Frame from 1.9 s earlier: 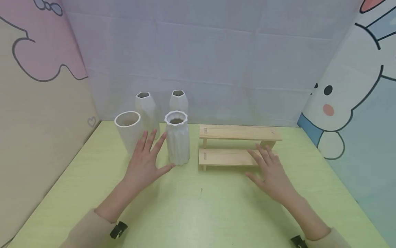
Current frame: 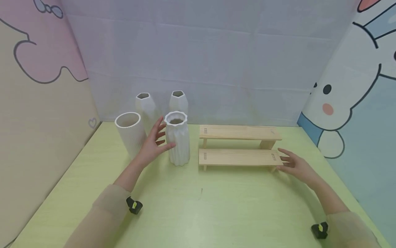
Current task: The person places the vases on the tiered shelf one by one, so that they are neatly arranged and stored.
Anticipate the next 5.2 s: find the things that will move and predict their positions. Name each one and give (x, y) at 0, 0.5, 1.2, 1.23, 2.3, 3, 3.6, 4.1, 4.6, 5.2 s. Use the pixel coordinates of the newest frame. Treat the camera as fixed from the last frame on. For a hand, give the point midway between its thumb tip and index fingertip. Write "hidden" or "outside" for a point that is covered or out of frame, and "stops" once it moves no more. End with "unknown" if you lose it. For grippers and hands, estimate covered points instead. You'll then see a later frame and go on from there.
white ribbed vase with scalloped rim: (178, 139) (178, 139) (178, 139) (178, 139) (179, 137) (185, 130) (197, 123) (216, 122) (237, 126) (256, 130)
left hand: (167, 130) (170, 130) (172, 132) (172, 132) (174, 126) (180, 117) (191, 110) (212, 111) (234, 114) (253, 117)

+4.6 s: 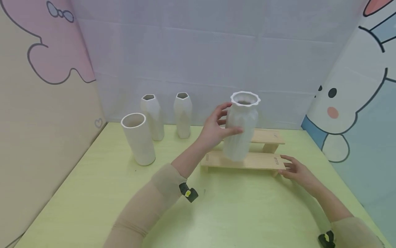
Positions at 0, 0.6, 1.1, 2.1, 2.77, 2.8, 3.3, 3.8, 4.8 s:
white ribbed vase with scalloped rim: (240, 128) (259, 132) (266, 136) (272, 139) stops
left hand: (237, 116) (256, 119) (264, 123) (272, 127) (274, 131) (274, 131) (274, 131) (270, 129) (223, 117)

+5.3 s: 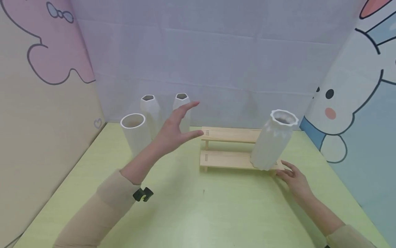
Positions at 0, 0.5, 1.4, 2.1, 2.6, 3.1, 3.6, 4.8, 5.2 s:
white smooth cylindrical vase: (137, 137) (137, 137) (137, 137) (137, 137) (137, 137) (139, 140) (139, 139) (151, 133) (159, 130)
left hand: (200, 117) (171, 121) (130, 125) (124, 128) (129, 127) (131, 127) (131, 126) (143, 118) (150, 114)

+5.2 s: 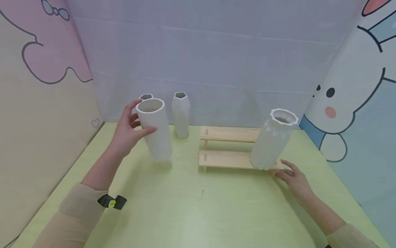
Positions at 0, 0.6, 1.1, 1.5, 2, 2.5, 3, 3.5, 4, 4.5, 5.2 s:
white smooth cylindrical vase: (156, 131) (171, 127) (186, 125) (199, 127) (211, 130) (218, 135) (223, 138) stops
left hand: (147, 114) (163, 111) (178, 109) (191, 111) (205, 116) (213, 122) (220, 125) (222, 123) (223, 122) (223, 122) (215, 121)

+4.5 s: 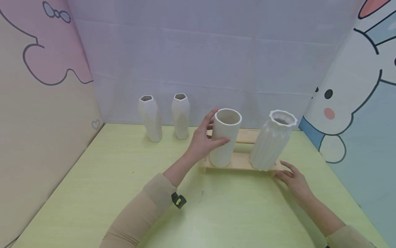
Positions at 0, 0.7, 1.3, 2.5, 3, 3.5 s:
left hand: (222, 123) (215, 122) (200, 112) (182, 96) (179, 98) (177, 99)

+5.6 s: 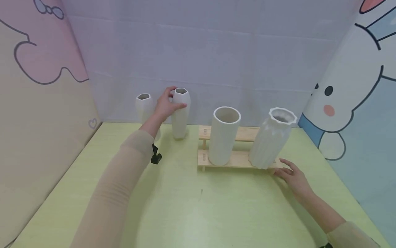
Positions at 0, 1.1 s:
white faceted vase with pentagonal mouth: (180, 114) (193, 90)
left hand: (180, 96) (194, 63)

